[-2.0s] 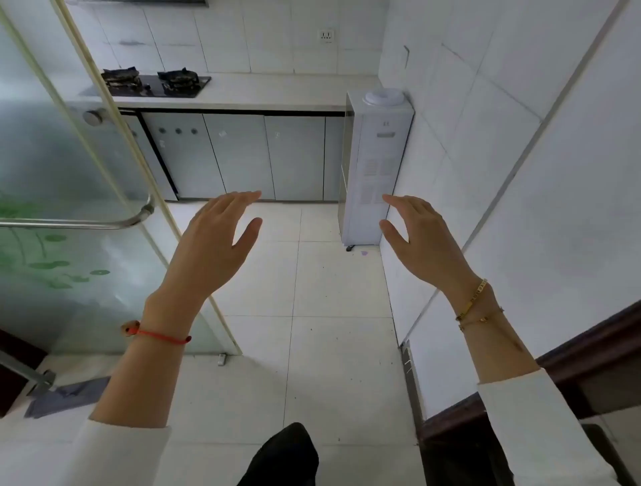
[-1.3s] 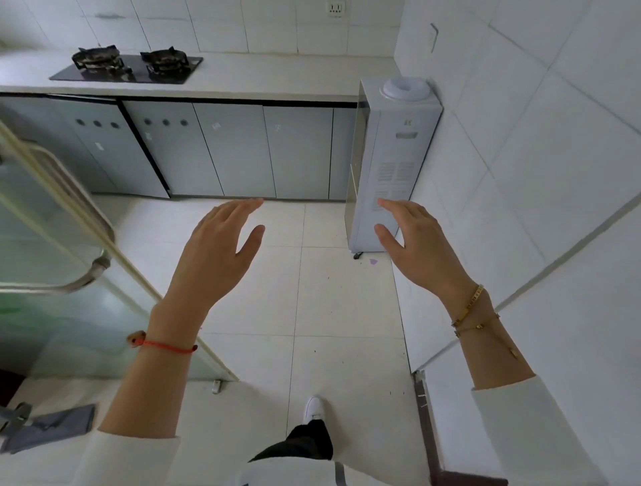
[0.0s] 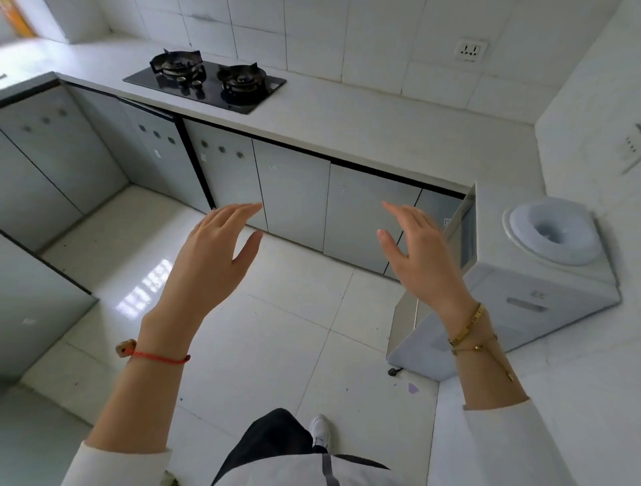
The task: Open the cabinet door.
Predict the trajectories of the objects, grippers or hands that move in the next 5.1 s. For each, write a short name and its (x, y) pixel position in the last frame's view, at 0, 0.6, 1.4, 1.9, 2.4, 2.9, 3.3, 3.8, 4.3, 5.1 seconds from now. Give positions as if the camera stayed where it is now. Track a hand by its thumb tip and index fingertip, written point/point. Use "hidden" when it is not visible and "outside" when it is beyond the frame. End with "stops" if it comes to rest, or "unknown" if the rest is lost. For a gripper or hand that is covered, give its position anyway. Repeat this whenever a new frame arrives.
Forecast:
left hand: (257, 235)/(258, 209) (262, 158)/(261, 141) (258, 100)/(259, 90) (274, 93)/(274, 85) (280, 117)/(280, 111) (288, 178)/(288, 170) (288, 197)/(289, 189) (301, 187)/(302, 178) (318, 161)/(319, 156) (316, 163)/(317, 162)
right hand: (381, 230)/(386, 205) (355, 152)/(357, 138) (323, 103)/(326, 95) (331, 98)/(332, 92) (333, 122)/(335, 115) (330, 178)/(332, 170) (325, 197)/(327, 188) (326, 188)/(329, 179) (329, 170)/(332, 159) (325, 171)/(327, 159)

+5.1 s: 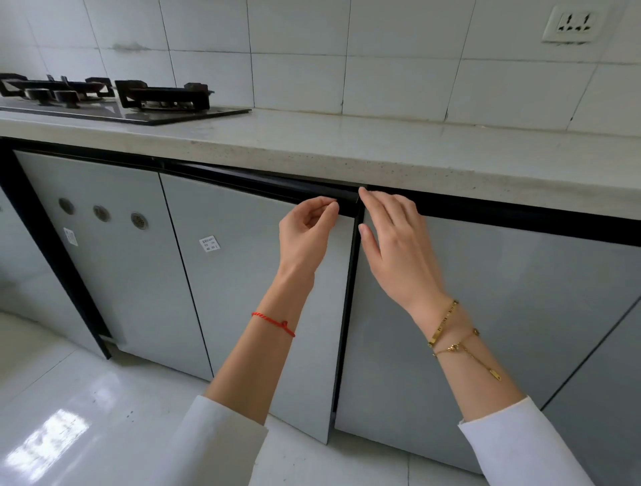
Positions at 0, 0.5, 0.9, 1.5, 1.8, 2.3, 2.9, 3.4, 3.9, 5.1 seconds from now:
grey cabinet door with black trim, left-hinged: (260, 301) (245, 317) (229, 328) (167, 357) (151, 357) (130, 334) (134, 336) (143, 337) (142, 306) (142, 306)
left hand: (333, 205)/(336, 202) (327, 281)/(289, 237) (262, 319)/(220, 276) (40, 376)/outside outside outside outside outside (176, 309)/(149, 254) (361, 237)/(361, 211)
right hand: (365, 224)/(367, 190) (334, 253)/(326, 215) (259, 305)/(247, 243) (25, 339)/outside outside outside outside outside (206, 276)/(215, 215) (359, 216)/(374, 178)

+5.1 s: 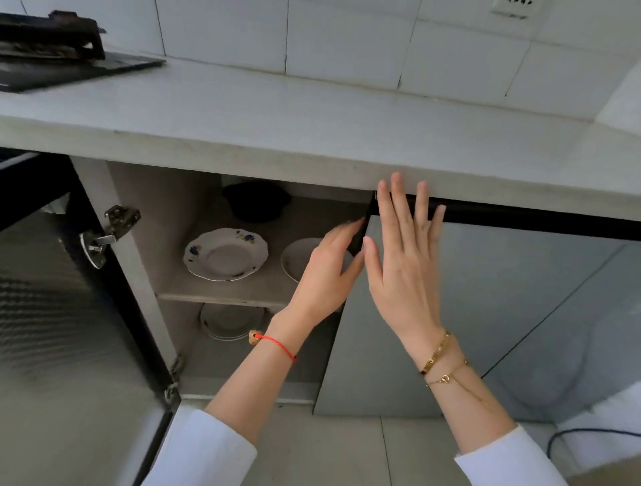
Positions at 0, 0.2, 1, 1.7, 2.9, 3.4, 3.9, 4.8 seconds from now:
grey cabinet door with black trim, right-hinged: (451, 311) (450, 321) (443, 404) (547, 466) (588, 433) (580, 432) (472, 407) (472, 407)
left hand: (365, 248)/(359, 215) (365, 250)/(363, 223) (435, 380)/(443, 339) outside outside outside outside (213, 422)/(205, 351)
right hand: (372, 231)/(391, 186) (374, 237)/(391, 191) (455, 344)/(490, 290) outside outside outside outside (352, 394)/(376, 335)

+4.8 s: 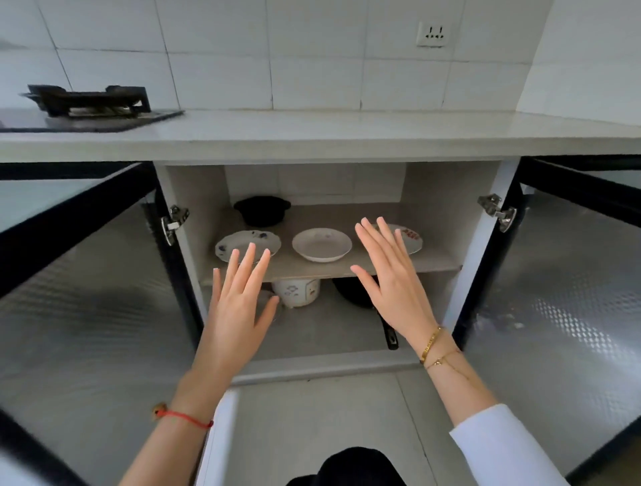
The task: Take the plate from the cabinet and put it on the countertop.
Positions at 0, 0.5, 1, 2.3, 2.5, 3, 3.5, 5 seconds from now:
scalloped white plate with blue flowers: (247, 243) (247, 243) (247, 243) (248, 249) (253, 250) (267, 277) (260, 282) (243, 25)
left hand: (274, 296)/(265, 250) (231, 282)/(215, 246) (229, 254)/(216, 238) (224, 261)/(220, 250) (227, 263)/(220, 249) (233, 295)/(236, 277) (222, 305)/(214, 291) (187, 38)/(177, 41)
right hand: (355, 263)/(363, 225) (299, 263)/(302, 233) (277, 240)/(282, 226) (278, 254)/(275, 247) (285, 258)/(281, 248) (305, 283)/(298, 271) (302, 288)/(294, 280) (304, 43)/(294, 43)

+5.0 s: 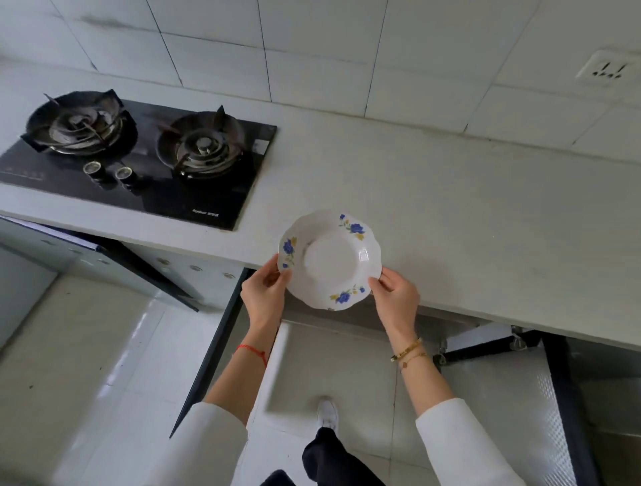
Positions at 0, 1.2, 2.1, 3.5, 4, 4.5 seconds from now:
scalloped white plate with blue flowers: (330, 260) (320, 133) stops
left hand: (288, 272)/(281, 255) (291, 138)/(286, 128) (296, 137)/(292, 128) (315, 123)/(312, 102) (352, 189)/(348, 166) (362, 254)/(359, 228)
right hand: (372, 280)/(366, 274) (351, 148)/(352, 153) (348, 142)/(349, 138) (398, 142)/(411, 125) (454, 204)/(469, 178) (479, 275)/(493, 245)

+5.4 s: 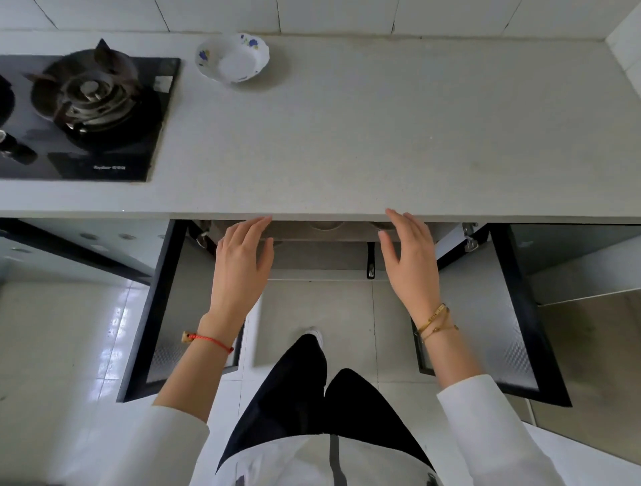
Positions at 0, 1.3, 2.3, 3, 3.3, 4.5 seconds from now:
round white plate with pink flowers: (327, 225) (327, 225) (323, 212) (323, 243) (324, 263) (325, 292)
left hand: (266, 240)/(267, 218) (293, 242)/(292, 231) (303, 211)/(301, 208) (298, 246)/(299, 233) (300, 266)/(299, 252) (290, 306)/(288, 286)
right hand: (385, 232)/(389, 213) (351, 245)/(357, 233) (343, 217)/(346, 219) (344, 249)/(343, 242) (346, 269)/(345, 261) (358, 308)/(359, 291)

